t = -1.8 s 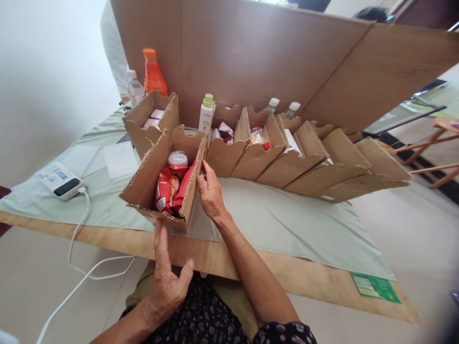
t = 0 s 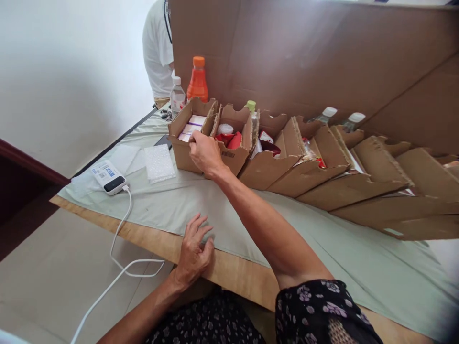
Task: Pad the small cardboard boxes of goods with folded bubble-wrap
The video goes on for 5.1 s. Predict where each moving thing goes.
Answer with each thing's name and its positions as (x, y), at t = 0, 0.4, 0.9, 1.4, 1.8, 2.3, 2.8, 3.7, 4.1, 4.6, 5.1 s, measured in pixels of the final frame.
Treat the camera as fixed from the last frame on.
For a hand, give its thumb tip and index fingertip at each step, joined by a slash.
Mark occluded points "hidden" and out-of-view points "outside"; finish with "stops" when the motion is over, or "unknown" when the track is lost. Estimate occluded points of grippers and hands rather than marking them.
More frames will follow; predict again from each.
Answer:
cardboard box of white and purple packs: (191, 134) (197, 186) (273, 238) (306, 209) stops
bubble-wrap sheet: (159, 162) (159, 162) (159, 162) (159, 162) (159, 162) (154, 165) (242, 265) (268, 265) (269, 262) (274, 268) (269, 264)
left hand: (207, 236)/(213, 227) (175, 252)/(150, 228) (227, 259)/(210, 230) (248, 228)/(242, 201) (215, 250)/(224, 242) (197, 240)/(198, 225) (222, 256)/(226, 252) (209, 233)/(203, 207) (247, 271)/(252, 245) (256, 281)/(272, 258) (248, 273)/(256, 251)
right hand: (192, 145)/(187, 142) (236, 206)/(229, 209) (325, 296)/(316, 264) (328, 257)/(327, 246) (196, 205)/(188, 203) (168, 174)/(167, 175) (284, 273)/(277, 280) (342, 292)/(345, 277) (248, 258)/(251, 236) (280, 280)/(282, 255) (295, 283)/(297, 260)

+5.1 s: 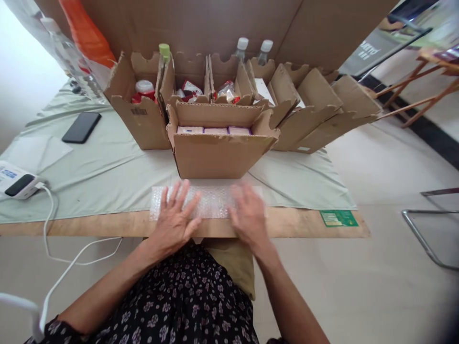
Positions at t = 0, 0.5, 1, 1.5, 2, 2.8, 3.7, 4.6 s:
bubble-wrap sheet: (208, 202) (209, 202) (216, 200) (198, 199) (203, 200) (205, 204) (212, 142) (218, 130)
left hand: (192, 215)/(195, 195) (210, 226)/(215, 209) (215, 209)/(219, 195) (179, 195)/(171, 174) (192, 204)/(199, 195) (182, 204)/(171, 183) (168, 177)/(174, 155) (192, 129)/(183, 146)
right hand: (231, 208)/(231, 191) (254, 198)/(258, 195) (240, 202)/(247, 181) (217, 208)/(212, 202) (213, 208)/(209, 197) (233, 203)/(239, 193) (255, 178)/(258, 151) (244, 133)/(260, 140)

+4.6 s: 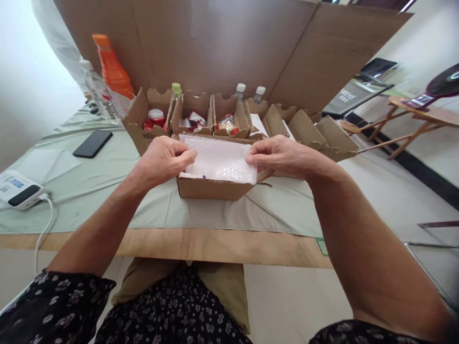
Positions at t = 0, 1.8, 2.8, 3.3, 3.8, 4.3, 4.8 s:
cardboard box of white and purple packs: (219, 178) (219, 178) (264, 131) (281, 149) (246, 169) (68, 177) (90, 153)
bubble-wrap sheet: (217, 160) (217, 160) (249, 110) (271, 144) (240, 167) (69, 168) (90, 144)
left hand: (195, 158)/(186, 171) (184, 140)/(186, 129) (188, 153)/(176, 105) (199, 167)/(182, 121) (199, 196)/(172, 154) (91, 226)/(18, 213) (119, 182)/(49, 174)
right hand: (239, 164)/(254, 171) (267, 153)/(262, 146) (306, 169)/(296, 138) (312, 179)/(325, 145) (305, 186)/(316, 156) (98, 142)/(112, 123) (148, 189)/(148, 176)

